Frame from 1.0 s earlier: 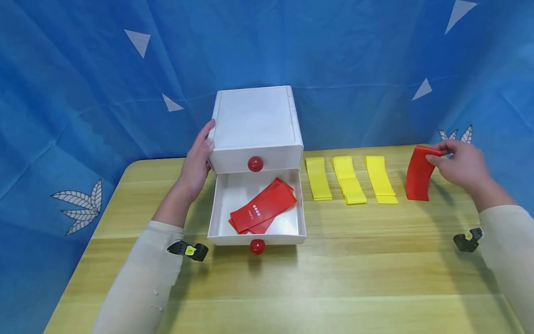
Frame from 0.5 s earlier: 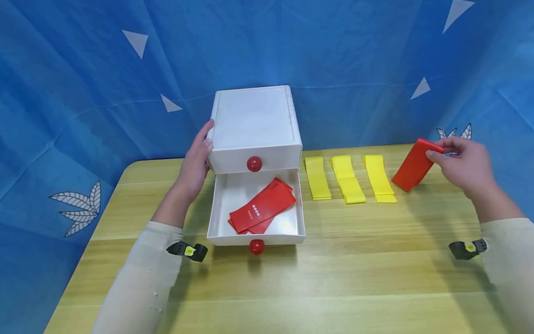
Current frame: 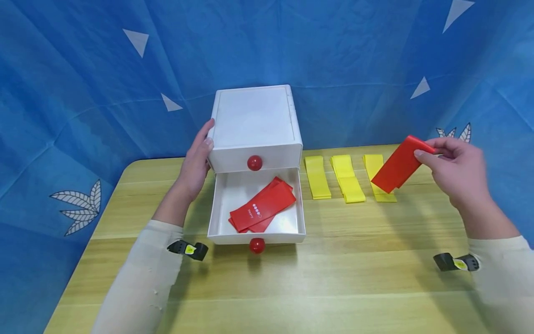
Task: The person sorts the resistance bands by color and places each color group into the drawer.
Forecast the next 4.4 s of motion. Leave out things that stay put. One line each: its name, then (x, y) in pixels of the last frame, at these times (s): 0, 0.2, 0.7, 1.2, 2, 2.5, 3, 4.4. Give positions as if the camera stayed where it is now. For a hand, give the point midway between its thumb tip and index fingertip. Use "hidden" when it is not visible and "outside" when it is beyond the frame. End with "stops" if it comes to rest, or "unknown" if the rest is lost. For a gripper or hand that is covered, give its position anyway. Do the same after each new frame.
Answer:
red resistance band: (400, 164) (391, 165) (356, 163) (309, 166) (231, 167) (238, 184) (244, 184) hidden
right hand: (417, 150) (408, 150) (373, 147) (325, 146) (244, 154) (248, 170) (259, 171) unknown

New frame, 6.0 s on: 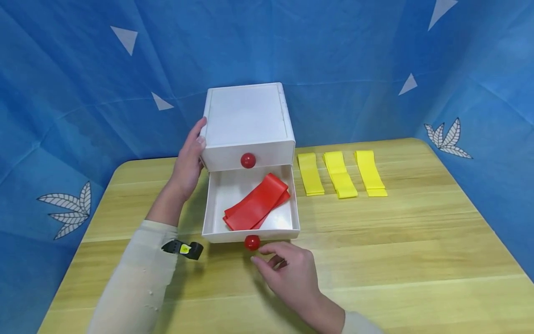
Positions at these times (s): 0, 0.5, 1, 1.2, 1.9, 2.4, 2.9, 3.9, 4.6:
white drawer with red knob: (251, 218) (250, 217) (251, 210) (251, 206) (250, 194) (250, 188) (250, 183) (251, 179) (251, 178)
right hand: (257, 255) (257, 247) (257, 235) (257, 230) (256, 212) (256, 201) (256, 192) (257, 184) (259, 198)

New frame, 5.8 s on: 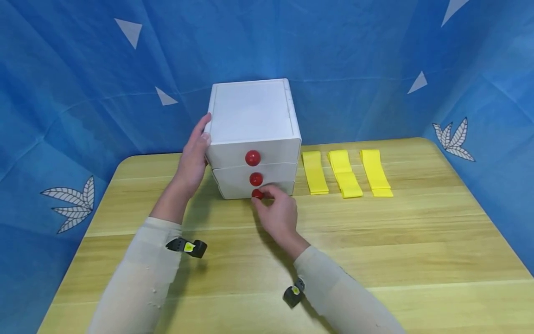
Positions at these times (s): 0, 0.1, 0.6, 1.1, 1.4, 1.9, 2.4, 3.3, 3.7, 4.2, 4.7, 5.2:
white drawer with red knob: (254, 192) (253, 192) (254, 192) (254, 193) (255, 195) (256, 199) (256, 204) (256, 213) stops
right hand: (258, 194) (258, 194) (256, 194) (257, 194) (256, 199) (256, 210) (256, 220) (257, 240) (257, 243) (274, 248) (308, 227) (315, 187)

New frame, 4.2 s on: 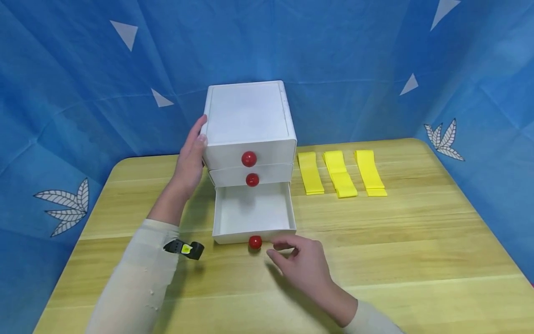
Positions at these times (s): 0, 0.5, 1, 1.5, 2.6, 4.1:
right hand: (271, 248) (304, 226) (311, 187) (309, 159) (308, 154) (315, 156)

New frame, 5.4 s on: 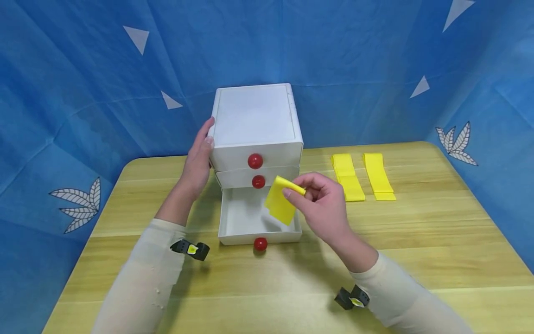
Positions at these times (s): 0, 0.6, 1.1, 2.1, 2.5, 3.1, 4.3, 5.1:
yellow resistance band: (283, 200) (244, 214) (241, 219) (263, 215) (265, 216) (262, 205) stops
right hand: (290, 188) (247, 205) (250, 211) (276, 201) (289, 197) (310, 181) (336, 154) (344, 155)

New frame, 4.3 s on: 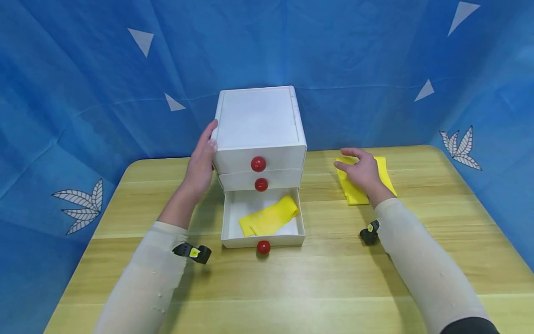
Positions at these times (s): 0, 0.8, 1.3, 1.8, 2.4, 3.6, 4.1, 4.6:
yellow resistance band: (351, 184) (351, 181) (337, 170) (335, 168) (329, 162) (265, 151) (247, 164) (234, 181)
left hand: (218, 129) (218, 128) (219, 116) (220, 116) unknown
right hand: (339, 157) (347, 158) (343, 157) (347, 155) (347, 150) (305, 153) (276, 166) (252, 179)

